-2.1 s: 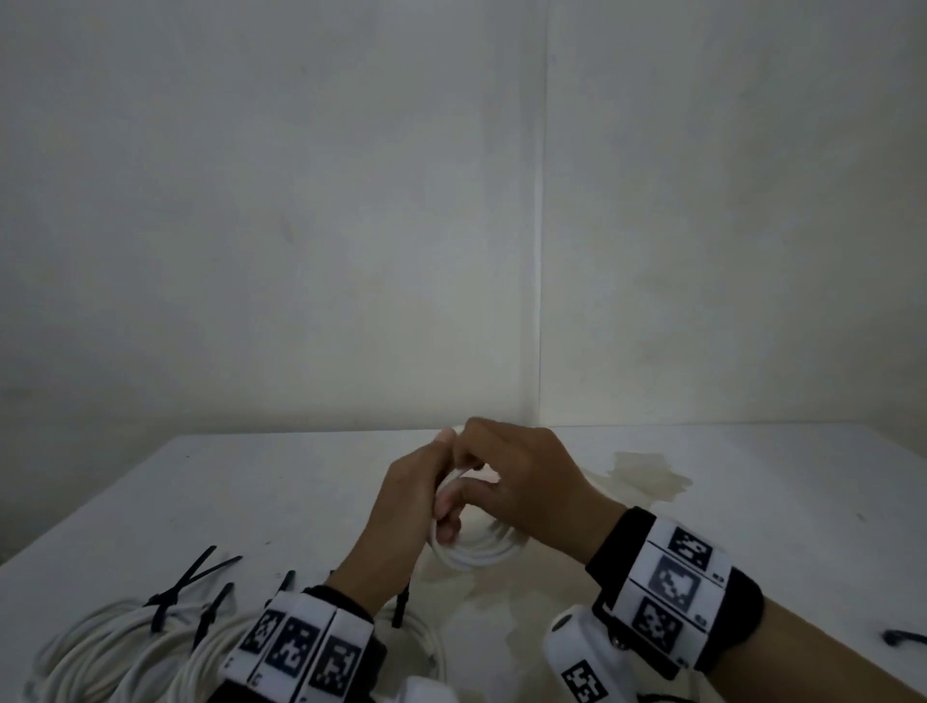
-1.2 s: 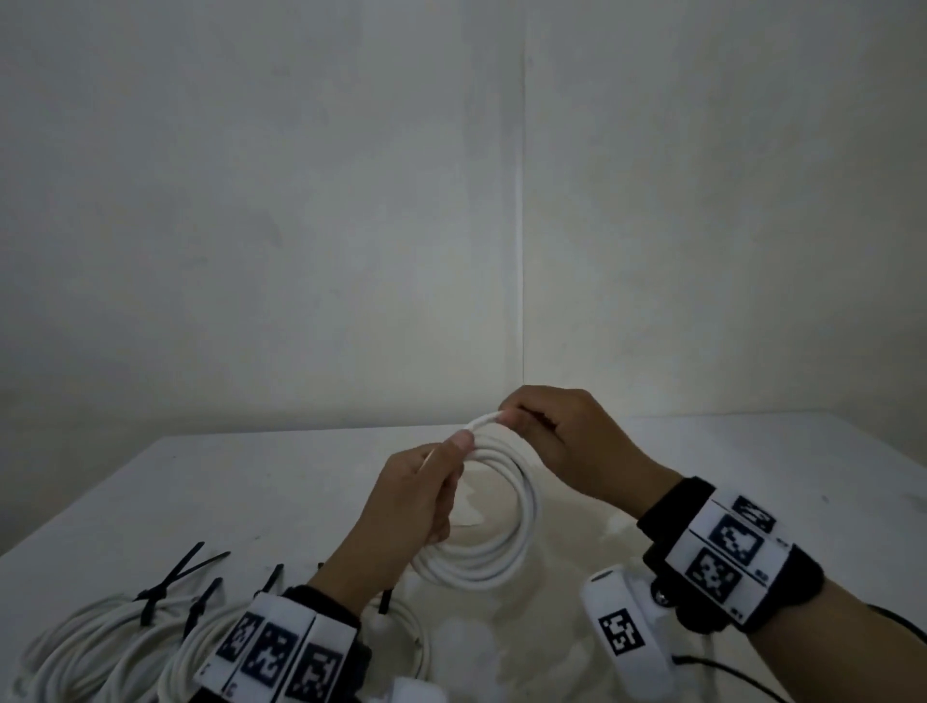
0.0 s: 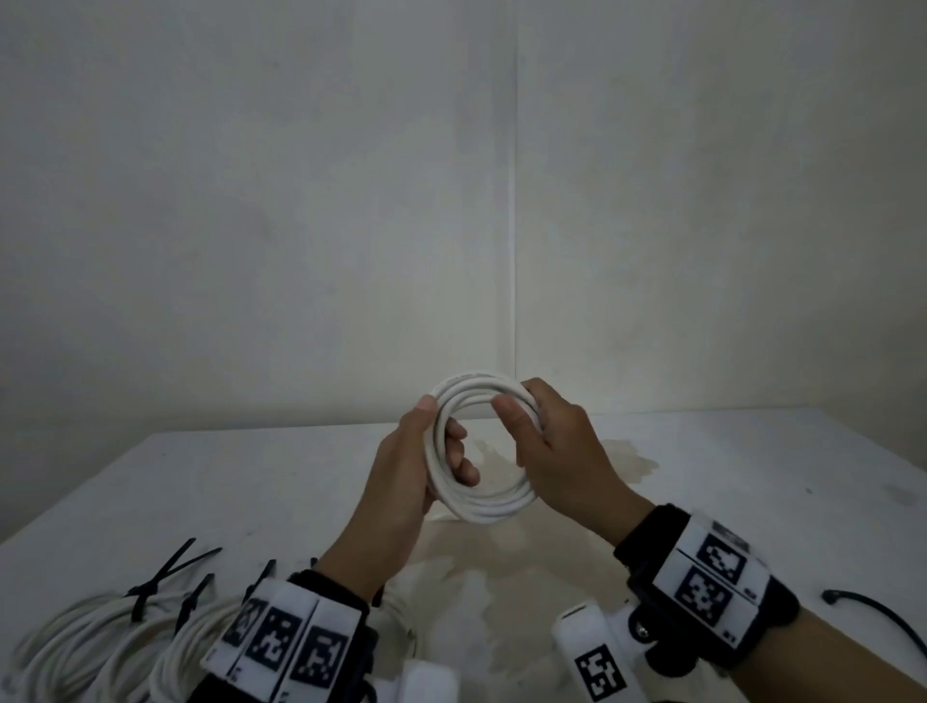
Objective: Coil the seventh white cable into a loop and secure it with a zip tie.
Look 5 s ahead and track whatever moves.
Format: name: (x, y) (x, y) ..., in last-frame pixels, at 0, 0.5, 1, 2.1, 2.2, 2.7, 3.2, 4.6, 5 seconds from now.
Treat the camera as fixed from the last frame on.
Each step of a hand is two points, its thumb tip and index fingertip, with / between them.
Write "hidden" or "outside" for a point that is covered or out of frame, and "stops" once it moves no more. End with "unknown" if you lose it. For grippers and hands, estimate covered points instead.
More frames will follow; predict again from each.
white coiled cable: (485, 446) (489, 484) (485, 468) (387, 423) (394, 427) (471, 440) (504, 517) (589, 525) (674, 562)
black zip tie: (888, 613) (888, 613) (888, 613) (888, 613) (888, 613) (888, 613) (888, 613) (888, 613) (899, 636)
left hand: (431, 398)/(466, 438) (458, 398)/(461, 458) (440, 395)/(461, 446) (333, 373)/(361, 420) (345, 379)/(374, 426) (436, 399)/(440, 466) (476, 412)/(494, 485) (551, 435)/(570, 503) (630, 467)/(647, 536)
right hand: (497, 399)/(506, 420) (469, 432)/(485, 430) (478, 413)/(492, 419) (464, 512)/(487, 526) (454, 516)/(485, 531) (432, 519)/(440, 508) (450, 501)/(475, 461) (595, 449)/(587, 452) (748, 512)/(754, 521)

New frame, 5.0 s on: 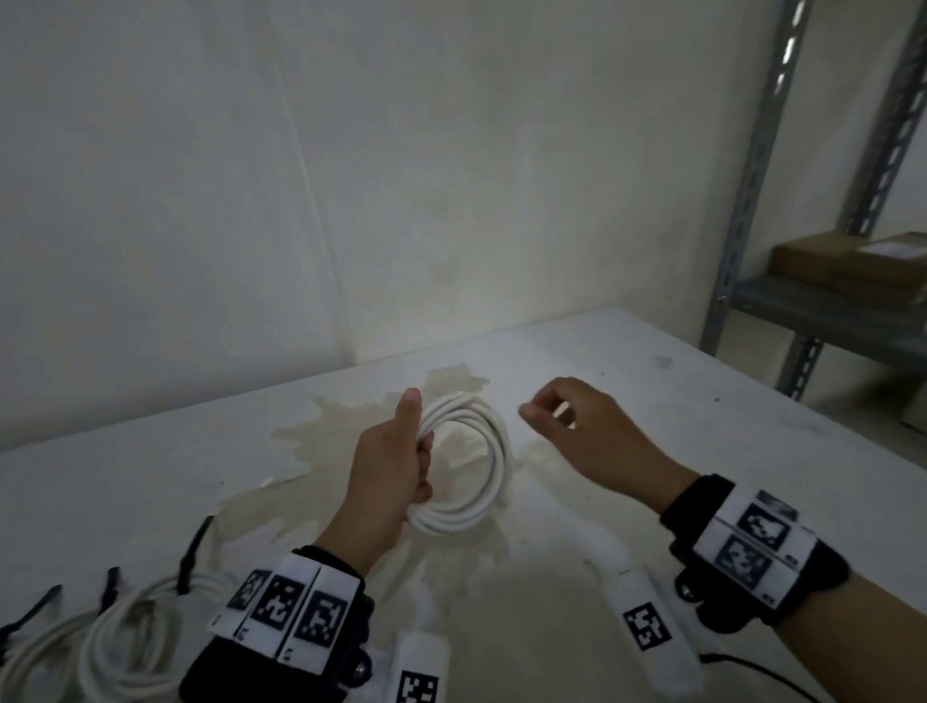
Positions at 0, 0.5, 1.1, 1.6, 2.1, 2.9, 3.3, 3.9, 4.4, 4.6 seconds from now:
white coiled cable: (458, 462) (444, 458) (335, 463) (301, 481) (284, 486) (306, 494) (308, 496) (287, 495) (297, 516) (305, 532)
black zip tie: (623, 469) (639, 480) (371, 471) (269, 480) (187, 475) (234, 461) (243, 473) (214, 455) (231, 476) (234, 452)
left hand: (415, 387)/(431, 446) (404, 388)/(422, 442) (264, 405)/(313, 444) (235, 408)/(295, 406) (210, 406)/(285, 424) (256, 420)/(304, 435) (262, 427)/(310, 430) (246, 423)/(284, 423) (281, 437)/(292, 452) (296, 454)/(306, 471)
right hand: (519, 403)/(529, 409) (637, 468)/(638, 470) (377, 460)/(368, 445) (299, 459)/(328, 451) (246, 479)/(235, 492) (270, 425)/(273, 459) (275, 437)/(276, 464) (270, 439)/(277, 442) (262, 405)/(261, 435) (274, 371)/(270, 398)

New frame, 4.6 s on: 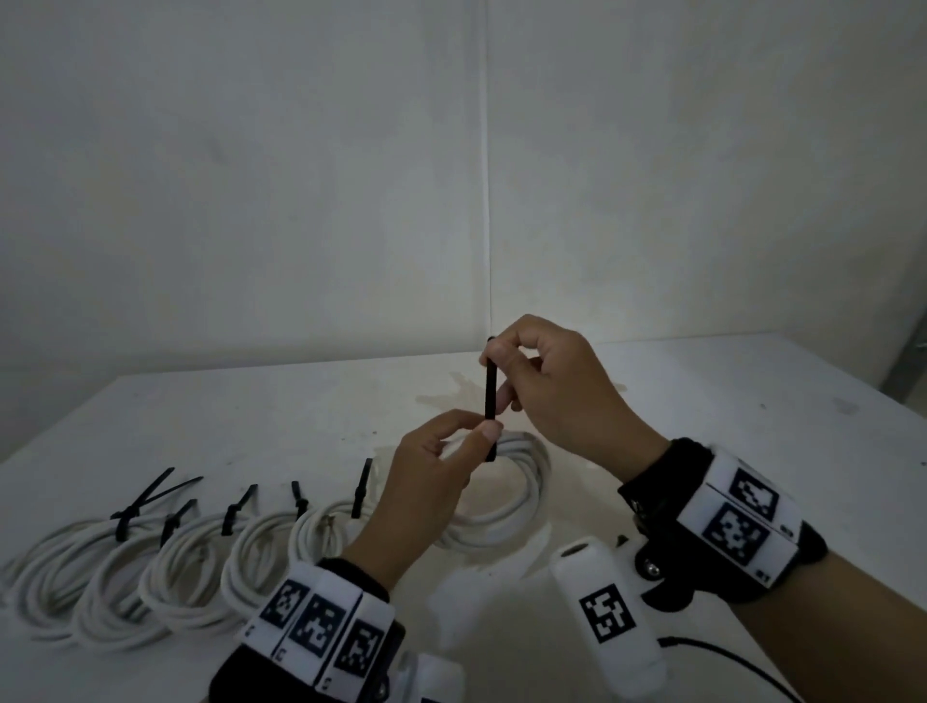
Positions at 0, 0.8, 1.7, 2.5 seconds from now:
white coiled cable: (492, 490) (473, 471) (464, 452) (435, 503)
black zip tie: (491, 401) (479, 368) (469, 356) (439, 425)
left hand: (488, 418)/(501, 435) (480, 389)/(488, 420) (428, 374)/(446, 423) (394, 466)/(406, 475)
right hand: (487, 338)/(487, 363) (454, 339)/(464, 357) (482, 343)/(473, 390) (448, 424)/(448, 459)

